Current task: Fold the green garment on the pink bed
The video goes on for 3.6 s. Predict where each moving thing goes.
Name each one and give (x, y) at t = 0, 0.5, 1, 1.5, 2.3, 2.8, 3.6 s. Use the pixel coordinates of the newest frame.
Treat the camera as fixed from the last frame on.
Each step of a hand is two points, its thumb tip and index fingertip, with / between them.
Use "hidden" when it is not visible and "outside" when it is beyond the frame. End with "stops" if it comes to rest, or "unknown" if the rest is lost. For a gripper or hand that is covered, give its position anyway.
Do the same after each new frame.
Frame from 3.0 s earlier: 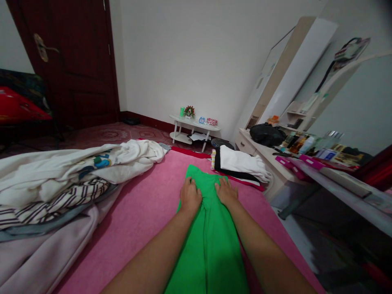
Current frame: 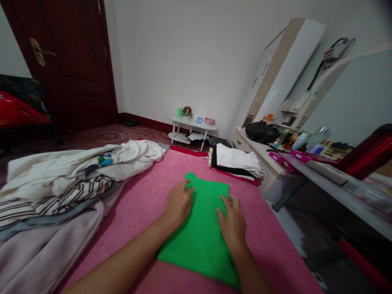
green trousers: (202, 229) (205, 229) (206, 226) (211, 187) (209, 208) (214, 200) (227, 156)
left hand: (193, 201)/(197, 193) (213, 219)/(209, 200) (198, 199)/(193, 186) (205, 161)/(195, 141) (192, 207)/(188, 192) (220, 243)/(228, 228) (209, 220)/(218, 218)
right hand: (221, 207)/(220, 196) (211, 203)/(213, 190) (220, 193)/(229, 186) (236, 166)/(244, 155) (240, 215)/(240, 210) unknown

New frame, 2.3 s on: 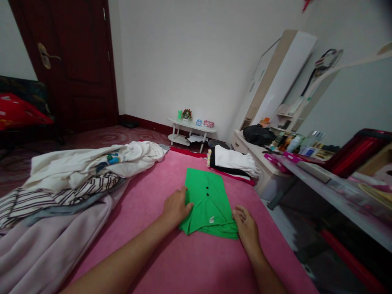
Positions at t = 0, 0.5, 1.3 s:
green trousers: (207, 204) (211, 195) (223, 156)
left hand: (191, 203)/(187, 189) (216, 233)/(223, 220) (206, 213)/(214, 212)

